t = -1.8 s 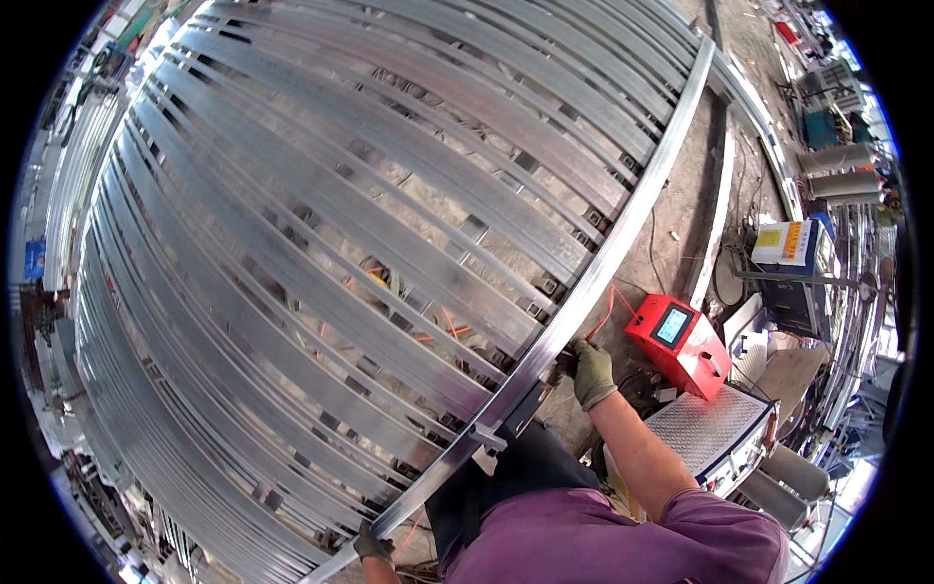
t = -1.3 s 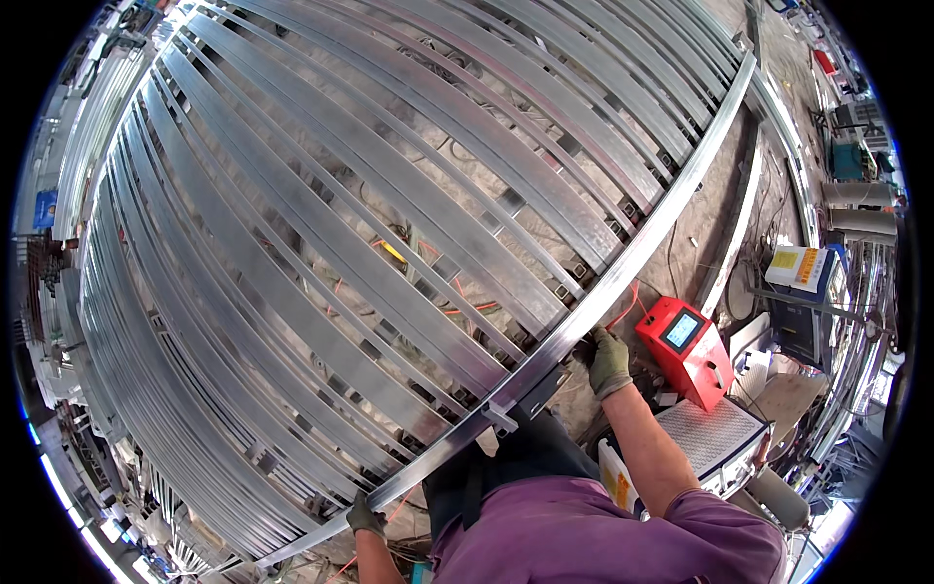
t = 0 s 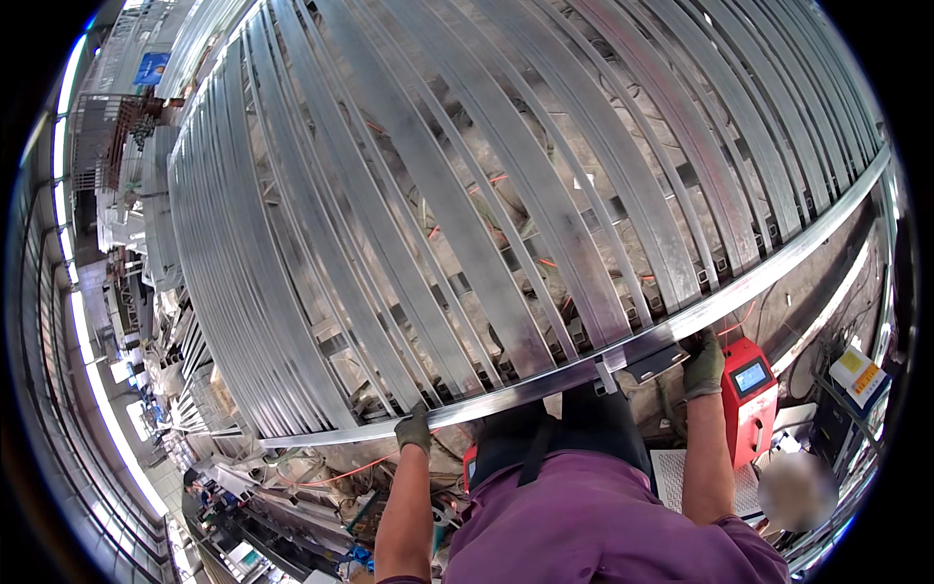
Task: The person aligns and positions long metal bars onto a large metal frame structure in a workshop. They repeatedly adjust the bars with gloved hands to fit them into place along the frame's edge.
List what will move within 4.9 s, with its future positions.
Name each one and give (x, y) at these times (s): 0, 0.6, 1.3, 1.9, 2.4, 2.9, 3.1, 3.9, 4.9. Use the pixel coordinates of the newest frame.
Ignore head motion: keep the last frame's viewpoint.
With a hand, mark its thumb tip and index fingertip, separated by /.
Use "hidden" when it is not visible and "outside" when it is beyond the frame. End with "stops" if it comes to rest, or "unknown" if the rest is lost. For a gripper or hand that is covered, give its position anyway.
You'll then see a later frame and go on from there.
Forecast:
left hand: (419, 402)/(415, 421) (425, 399)/(408, 425) (445, 412)/(408, 422) (424, 437)/(411, 420) (391, 429)/(379, 422) (388, 428)/(378, 420) (387, 428)/(378, 419) (385, 427)/(374, 419) (318, 428)/(328, 427)
right hand: (707, 328)/(699, 321) (708, 330)/(700, 326) (660, 374)/(657, 381) (619, 386)/(621, 395) (601, 392)/(608, 399) (615, 390)/(619, 385) (613, 384)/(617, 383) (603, 384)/(610, 383) (613, 403)/(626, 403)

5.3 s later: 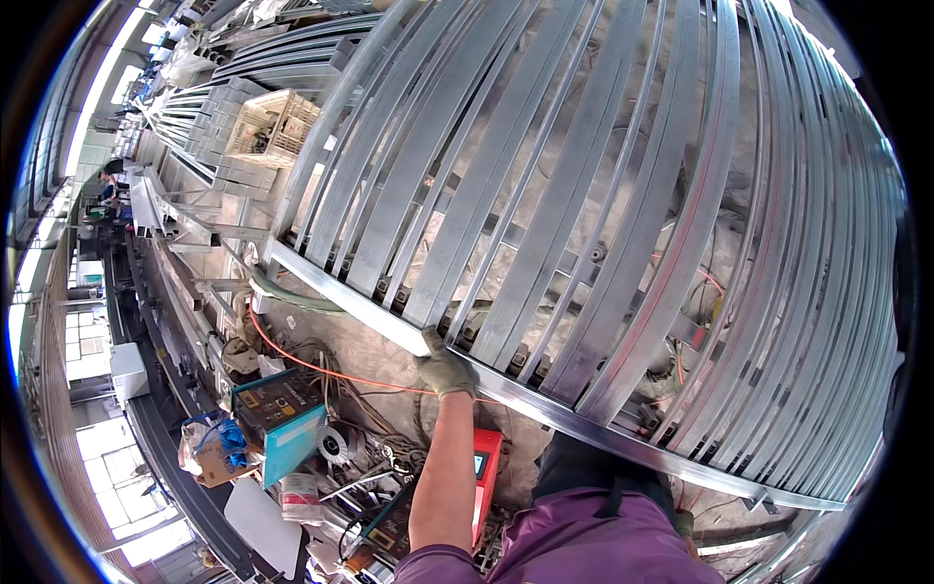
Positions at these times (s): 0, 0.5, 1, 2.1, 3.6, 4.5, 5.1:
red-framed glasses: (686, 507) (661, 494) (651, 484) (646, 488) (650, 493) (634, 518) (616, 570)
left hand: (426, 328)/(426, 330) (413, 342)/(412, 355) (491, 315)/(444, 301) (651, 395)/(632, 336) (633, 368)/(631, 329) (664, 392)/(661, 361) (721, 488)/(752, 450)
right hand: (671, 509)/(674, 513) (657, 501)/(654, 509) (652, 493)/(645, 500) (639, 501)/(634, 505) (643, 507)/(631, 512) (620, 533)/(610, 533) (609, 570)/(603, 566)

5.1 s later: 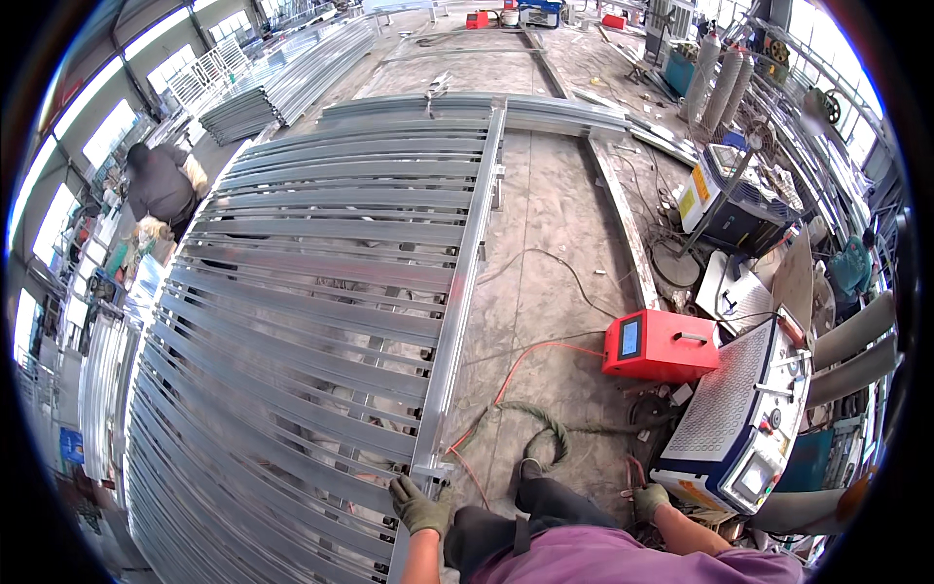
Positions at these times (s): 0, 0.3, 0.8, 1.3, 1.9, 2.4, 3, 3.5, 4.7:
red-framed glasses: (633, 474) (640, 487) (623, 386) (569, 267) (545, 228) (550, 219) (547, 216) (540, 212) (538, 210)
left hand: (447, 493)/(396, 480) (450, 496)/(393, 479) (452, 512)/(406, 495) (439, 524)/(411, 515) (447, 318)/(415, 336) (469, 311)/(451, 360) (466, 328)/(471, 353) (462, 312)/(464, 337) (466, 337)/(469, 363)
right hand: (630, 491)/(629, 494) (627, 502)/(633, 506) (623, 401)/(625, 410) (575, 274)/(584, 284) (553, 228)/(562, 236) (558, 216)/(567, 224) (554, 213)/(564, 220) (549, 212)/(559, 221) (544, 209)/(554, 217)

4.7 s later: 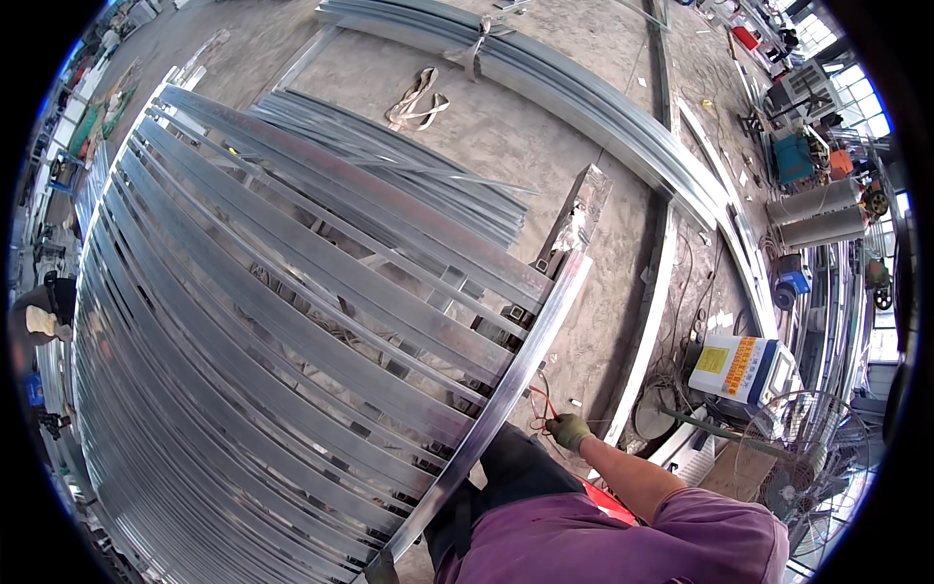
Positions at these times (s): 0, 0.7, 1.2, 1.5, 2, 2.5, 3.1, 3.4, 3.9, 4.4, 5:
left hand: (384, 545)/(383, 549) (393, 550)/(371, 559) (394, 545)/(368, 566) (397, 544)/(369, 567) (399, 543)/(370, 565) (398, 543)/(369, 566) (394, 544)/(374, 557) (392, 544)/(385, 540) stops

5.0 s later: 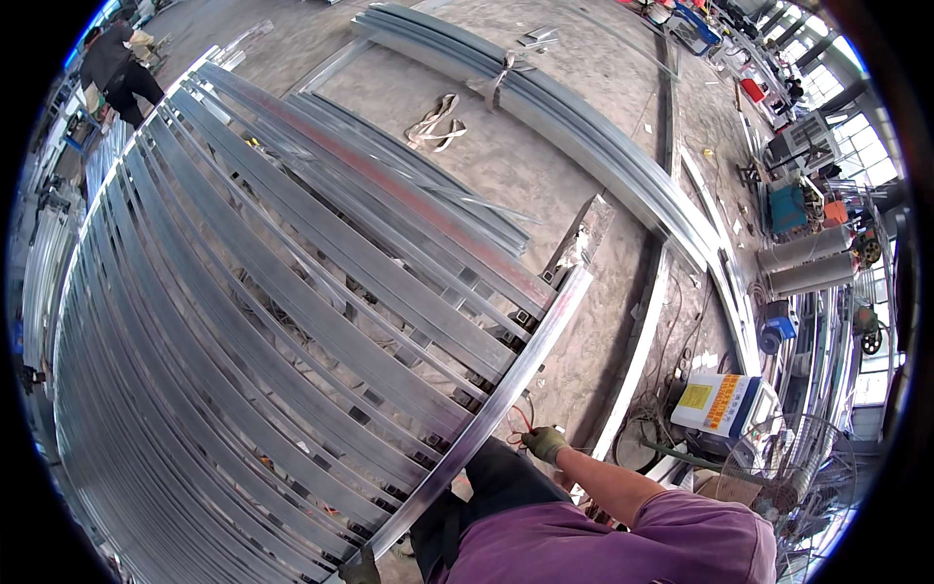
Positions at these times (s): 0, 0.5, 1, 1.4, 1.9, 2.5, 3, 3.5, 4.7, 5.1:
red-framed glasses: (520, 420) (518, 420) (513, 431) (520, 441) (510, 466) (495, 502) outside outside outside outside
left hand: (368, 545)/(359, 548) (367, 545)/(354, 548) (377, 542)/(346, 564) (333, 578)/(311, 572) unknown
right hand: (521, 436)/(530, 439) (519, 436)/(527, 440) (519, 436)/(522, 441) (533, 450)/(536, 457) (517, 465)/(522, 469) (507, 511)/(521, 503) outside outside (414, 513)/(422, 505) (415, 482)/(433, 483)

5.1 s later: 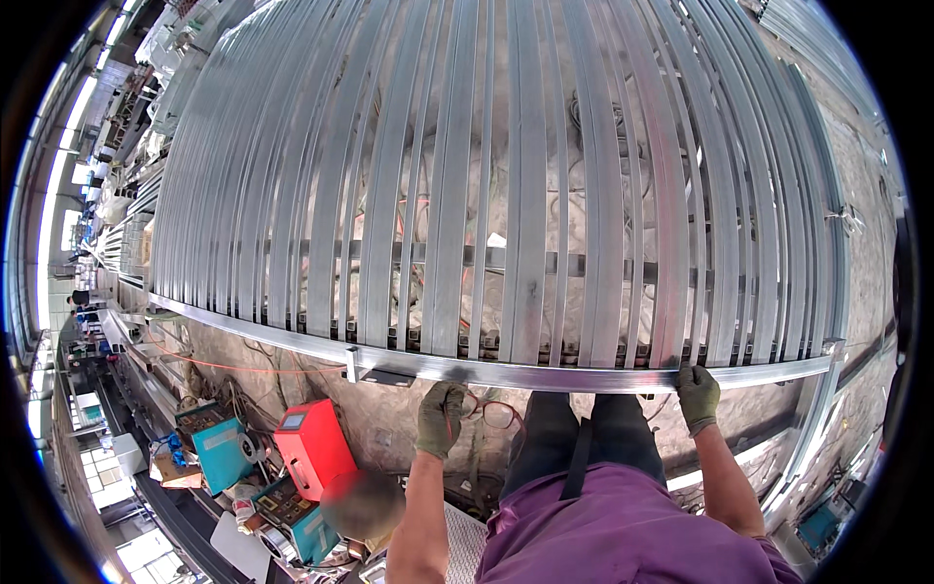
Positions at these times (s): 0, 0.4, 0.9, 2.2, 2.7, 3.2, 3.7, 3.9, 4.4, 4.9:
left hand: (458, 393)/(464, 389) (462, 385)/(464, 380) (464, 383)/(469, 379) (461, 382)/(465, 382) (453, 380)/(460, 382) (451, 378)/(458, 382) (452, 377)/(460, 381) (454, 375)/(462, 380) (459, 375)/(464, 378) (464, 366)/(467, 369)

